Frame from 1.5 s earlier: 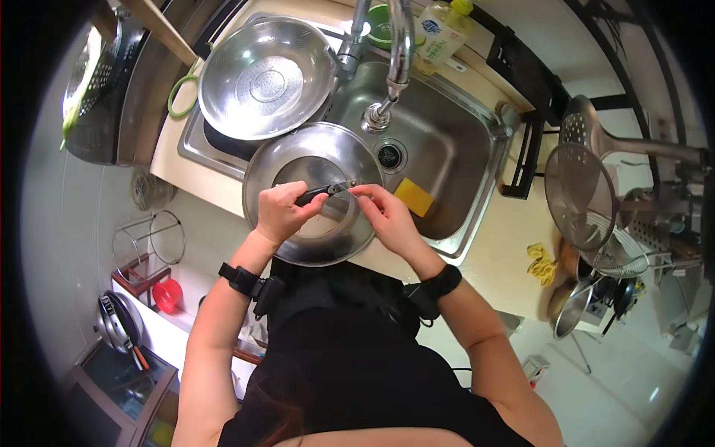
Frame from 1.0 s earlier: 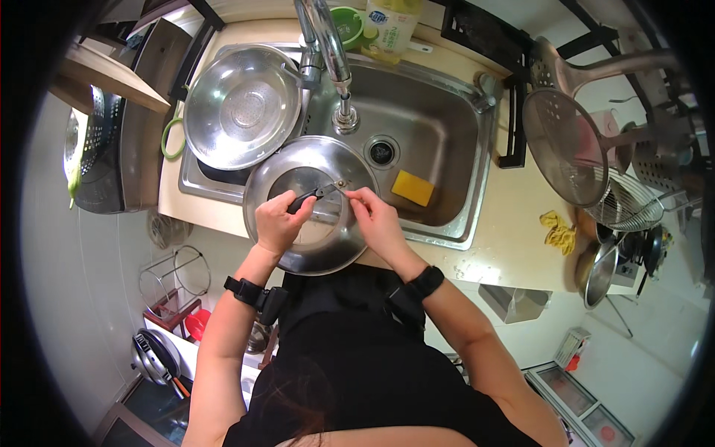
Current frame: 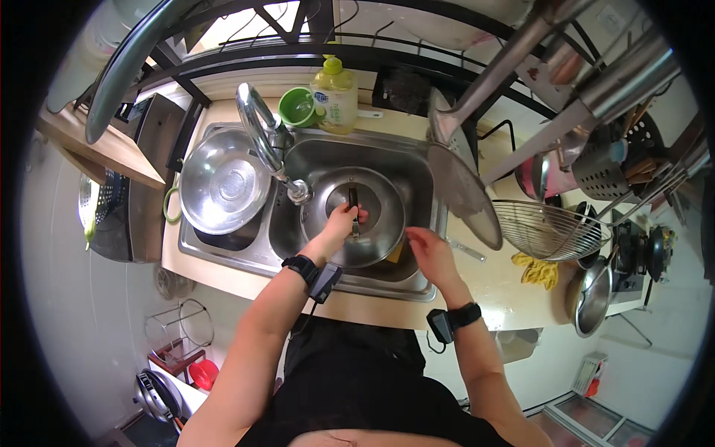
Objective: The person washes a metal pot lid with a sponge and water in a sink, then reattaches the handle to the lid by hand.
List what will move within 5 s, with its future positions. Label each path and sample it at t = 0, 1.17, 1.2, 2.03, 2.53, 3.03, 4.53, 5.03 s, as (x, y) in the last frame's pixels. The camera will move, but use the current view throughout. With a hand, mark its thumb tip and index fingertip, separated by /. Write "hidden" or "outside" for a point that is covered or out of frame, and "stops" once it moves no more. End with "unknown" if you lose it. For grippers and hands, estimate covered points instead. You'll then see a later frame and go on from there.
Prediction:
left hand: (356, 204)/(361, 203) (287, 203)/(291, 196) (290, 204)/(296, 198) (326, 200)/(329, 199) (347, 219)/(347, 223) (323, 215)/(329, 213) (332, 212)/(336, 213) (325, 198)/(333, 201)
right hand: (413, 240)/(410, 225) (293, 210)/(294, 193) (291, 211)/(293, 192) (291, 211)/(296, 203) (297, 211)/(301, 200) (335, 220)/(341, 201) (360, 233)/(353, 220) (363, 248)/(360, 239)

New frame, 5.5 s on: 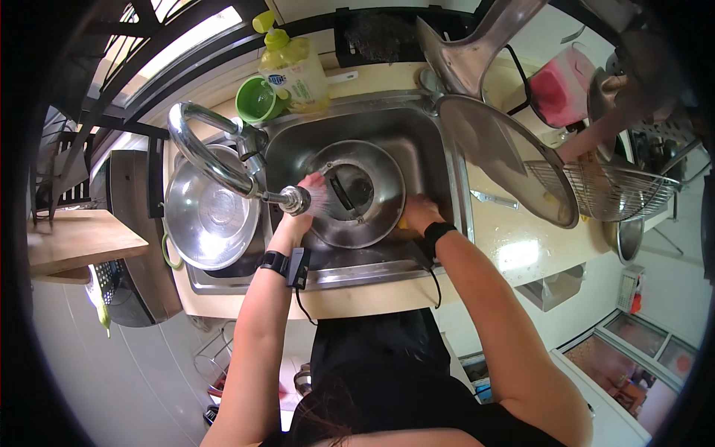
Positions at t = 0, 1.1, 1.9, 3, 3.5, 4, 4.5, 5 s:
steel pot lid with black handle: (353, 193) (352, 192) (345, 195) (366, 198) (375, 224) (340, 251) (357, 250) (354, 252)
yellow and blue sponge: (404, 219) (359, 180) (368, 198) (349, 197) (360, 213) (324, 301) (398, 242) (370, 212)
left hand: (309, 174)/(319, 170) (343, 186)/(343, 191) (349, 190)/(351, 193) (290, 196)/(291, 190) (231, 170)/(247, 178) (327, 245)/(333, 240) (361, 245)/(349, 248) (345, 268)/(337, 273)
right hand: (406, 215)/(411, 204) (363, 201)/(356, 178) (367, 205)/(368, 186) (347, 179)/(349, 170) (365, 174)/(364, 166) (340, 254)/(332, 235) (404, 232)/(411, 212) (381, 210)/(384, 194)

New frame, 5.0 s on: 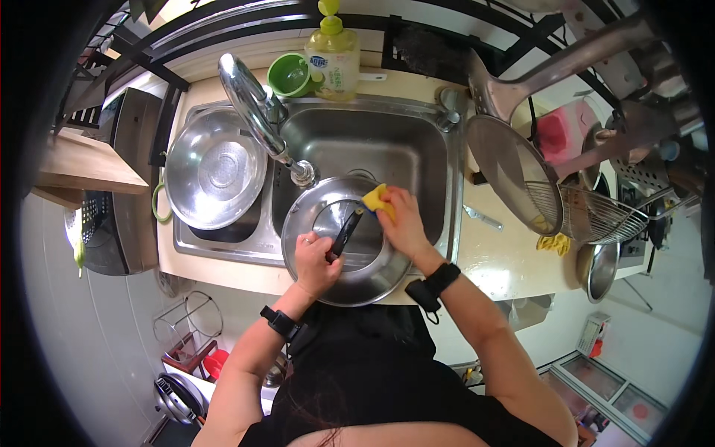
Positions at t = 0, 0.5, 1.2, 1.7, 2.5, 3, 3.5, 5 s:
steel pot lid with black handle: (346, 239) (345, 238) (347, 240) (349, 244) (350, 238) (359, 232) (338, 227) (335, 240)
yellow and blue sponge: (378, 201) (345, 202) (339, 202) (340, 207) (341, 190) (381, 211) (370, 203) (345, 207)
left hand: (336, 252)/(328, 255) (343, 238)/(334, 241) (344, 228)/(335, 233) (348, 229)/(339, 222) (347, 229)/(341, 220) (370, 182)/(367, 191) (346, 208)/(337, 222) (329, 223)/(327, 237)
right hand: (380, 205)/(385, 192) (352, 216)/(352, 202) (342, 213)/(344, 199) (346, 214)/(346, 200) (347, 192)/(349, 184) (383, 215)/(390, 206) (375, 209)/(383, 196) (352, 214)/(354, 205)

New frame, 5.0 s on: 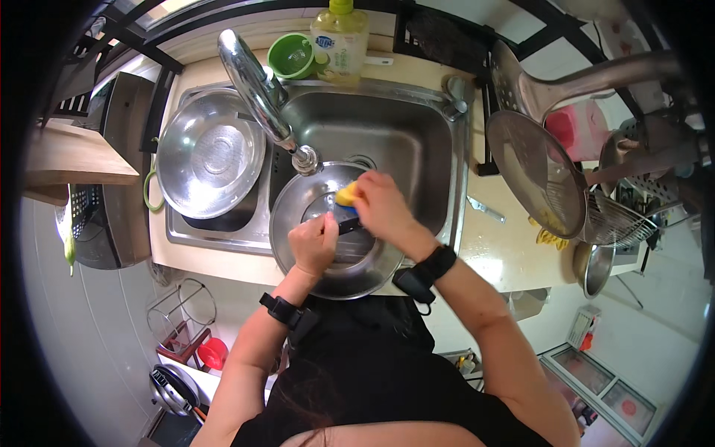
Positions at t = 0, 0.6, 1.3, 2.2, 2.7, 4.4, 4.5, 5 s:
steel pot lid with black handle: (337, 230) (339, 235) (366, 194) (367, 184) (379, 173) (350, 172) (350, 171) (351, 177)
yellow and blue sponge: (349, 196) (351, 182) (407, 131) (400, 141) (374, 142) (359, 199) (360, 197) (346, 186)
left hand: (331, 212)/(329, 227) (342, 214)/(337, 229) (378, 194)/(368, 208) (333, 163)/(327, 159) (341, 147)/(345, 173) (305, 190)/(335, 183) (304, 191)/(336, 184) (301, 193)/(332, 192)
right hand: (355, 202)/(358, 193) (351, 189)/(345, 174) (400, 134)/(408, 120) (398, 151)/(402, 132) (369, 154)/(372, 137) (359, 205)/(365, 195) (358, 206)/(363, 196) (348, 198)/(349, 182)

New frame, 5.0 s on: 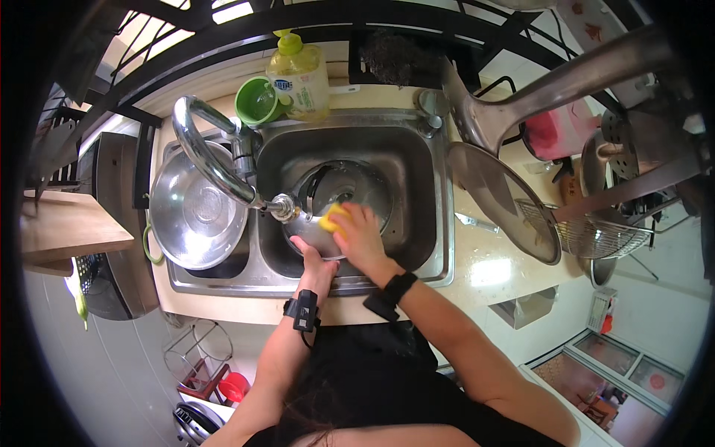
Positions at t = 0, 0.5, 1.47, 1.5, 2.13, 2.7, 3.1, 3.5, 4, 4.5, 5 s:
steel pot lid with black handle: (340, 207) (346, 205) (326, 203) (328, 202) (333, 203) (340, 205) (353, 209) (360, 209) (354, 203) (341, 207) (363, 204)
yellow and blue sponge: (333, 219) (391, 176) (346, 223) (335, 235) (369, 206) (406, 214) (380, 194) (391, 159) (372, 159) (347, 189) (383, 143)
left hand: (292, 230)/(323, 224) (289, 213)/(319, 205) (286, 235)/(312, 224) (285, 237)/(311, 225) (283, 227)/(317, 211) (323, 214)/(327, 204) (340, 207)/(345, 200) (338, 216)/(335, 226) (339, 248)/(337, 239) (320, 219)/(322, 215) (346, 237)/(344, 228)
right hand: (337, 231)/(336, 215) (387, 181)/(397, 172) (354, 223)/(354, 209) (342, 244)/(340, 229) (365, 215)/(367, 201) (399, 207)/(409, 195) (375, 197)/(385, 178) (391, 160)/(398, 151) (368, 157)/(378, 145) (347, 198)/(352, 181) (381, 152)/(388, 141)

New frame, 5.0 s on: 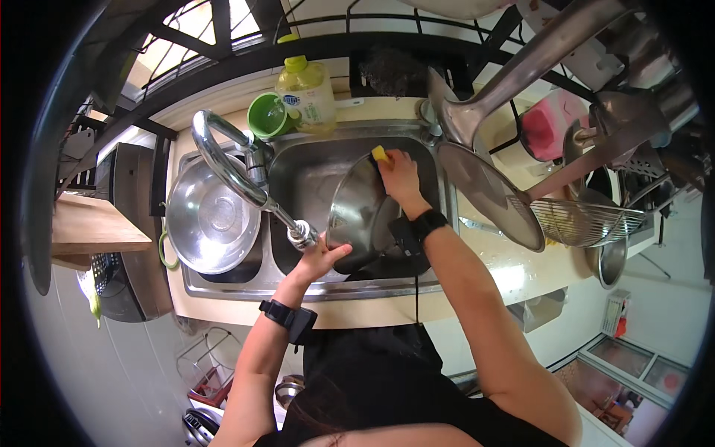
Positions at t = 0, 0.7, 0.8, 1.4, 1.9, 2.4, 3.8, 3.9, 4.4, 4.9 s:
steel pot lid with black handle: (364, 215) (353, 216) (349, 217) (356, 227) (355, 237) (357, 233) (368, 203) stops
yellow and blue sponge: (380, 155) (390, 195) (381, 220) (389, 243) stops
small metal knife: (476, 226) (476, 226) (476, 226) (463, 221) (349, 211) (347, 208) hidden hidden hidden hidden
left hand: (350, 246)/(347, 238) (336, 248)/(334, 235) (332, 242)/(331, 240) (325, 221)/(324, 228) (334, 226)/(327, 229) (345, 221)/(331, 225) (354, 221)/(357, 224) (357, 224)/(359, 224) (349, 225)/(353, 225) (351, 230)/(353, 228)
right hand: (378, 164)/(384, 153) (391, 180)/(399, 171) (402, 195)/(403, 175) (467, 228)/(472, 222) (365, 208)/(366, 201) (359, 206)/(364, 202) (351, 240)/(351, 228) (351, 235)/(351, 222) (350, 241)/(349, 228) (348, 244)/(347, 232)

